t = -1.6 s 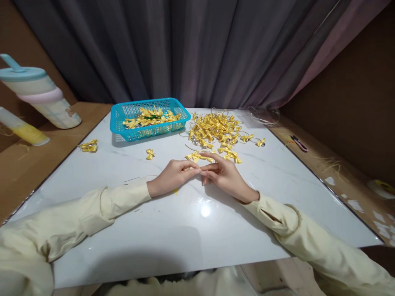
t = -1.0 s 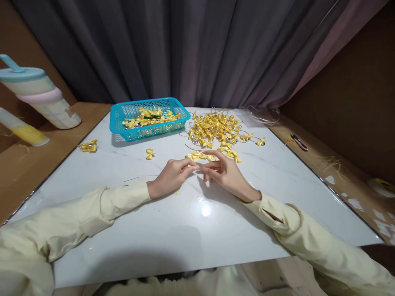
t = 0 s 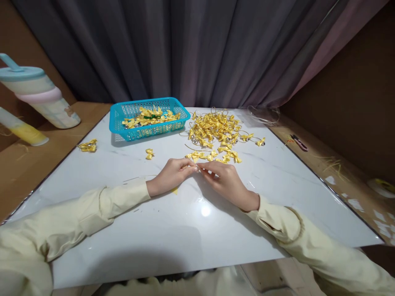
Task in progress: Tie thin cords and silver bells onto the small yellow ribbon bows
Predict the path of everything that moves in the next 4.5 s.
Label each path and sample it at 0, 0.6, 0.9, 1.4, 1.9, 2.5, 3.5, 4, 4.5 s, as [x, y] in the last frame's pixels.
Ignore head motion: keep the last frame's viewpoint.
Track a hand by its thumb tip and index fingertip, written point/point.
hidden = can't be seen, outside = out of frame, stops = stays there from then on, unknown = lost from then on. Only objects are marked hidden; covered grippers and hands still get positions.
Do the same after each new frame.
right hand: [204, 171]/[194, 169] [204, 171]/[198, 173] [204, 173]/[201, 174] [203, 171]/[198, 172] [207, 172]/[198, 172] [207, 171]/[200, 174] [208, 174]/[201, 175] [205, 171]/[199, 174] [203, 173]/[197, 178]

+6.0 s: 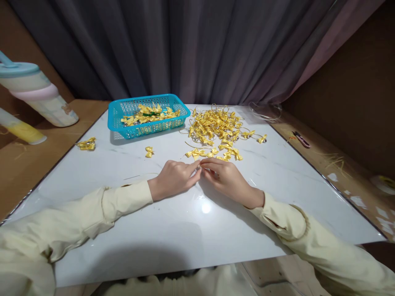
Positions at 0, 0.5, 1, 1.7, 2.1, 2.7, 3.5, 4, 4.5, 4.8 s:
left hand: [198, 171]/[198, 163] [198, 171]/[197, 166] [198, 171]/[194, 173] [199, 168]/[199, 172] [197, 168]/[198, 171] [197, 166]/[197, 170] stops

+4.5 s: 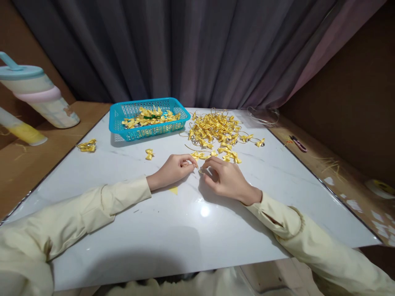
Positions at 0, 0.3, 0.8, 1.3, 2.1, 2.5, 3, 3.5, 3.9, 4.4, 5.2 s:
thin gold cord: [199, 172] [198, 174] [198, 174] [201, 175] [197, 179] [198, 179] [198, 180] [200, 181] [200, 182] [198, 182] [195, 183]
right hand: [206, 174]/[203, 171] [208, 175]/[199, 175] [201, 174]/[200, 183] [202, 173]/[202, 183] [204, 173]/[197, 178] [207, 171]/[199, 178] [209, 172]/[201, 179] [203, 177]/[201, 182] [204, 178]/[201, 183] [206, 179]/[200, 183] [202, 181]/[195, 185]

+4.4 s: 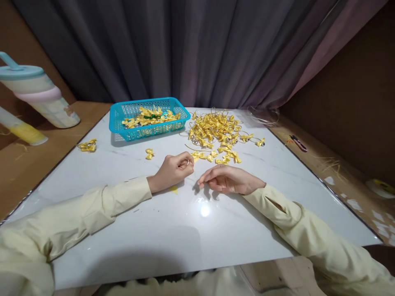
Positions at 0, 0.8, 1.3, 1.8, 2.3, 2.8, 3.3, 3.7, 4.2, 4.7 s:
thin gold cord: [199, 182] [195, 183] [196, 182] [195, 182] [196, 183] hidden hidden hidden hidden [197, 156]
left hand: [189, 165]/[191, 167] [189, 165]/[192, 167] [188, 166]/[190, 168] [188, 165]/[190, 167] [191, 175]/[193, 180] [203, 227]/[199, 222] [190, 222]/[186, 218] [190, 196]/[187, 198] [199, 190]/[195, 193] [185, 194]/[178, 201]
right hand: [206, 178]/[201, 183] [202, 180]/[195, 185] [204, 180]/[195, 185] [207, 179]/[196, 183] [205, 182]/[200, 185] [194, 183]/[178, 185] [165, 165]/[155, 172] [177, 170]/[177, 185] [167, 150]/[160, 154] [200, 120]/[197, 117]

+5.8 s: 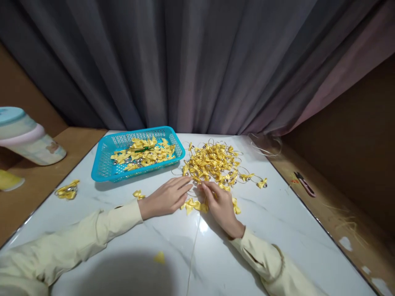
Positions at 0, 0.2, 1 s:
right hand: [205, 186]/[198, 187] [210, 178]/[205, 180] [200, 190]/[196, 194]

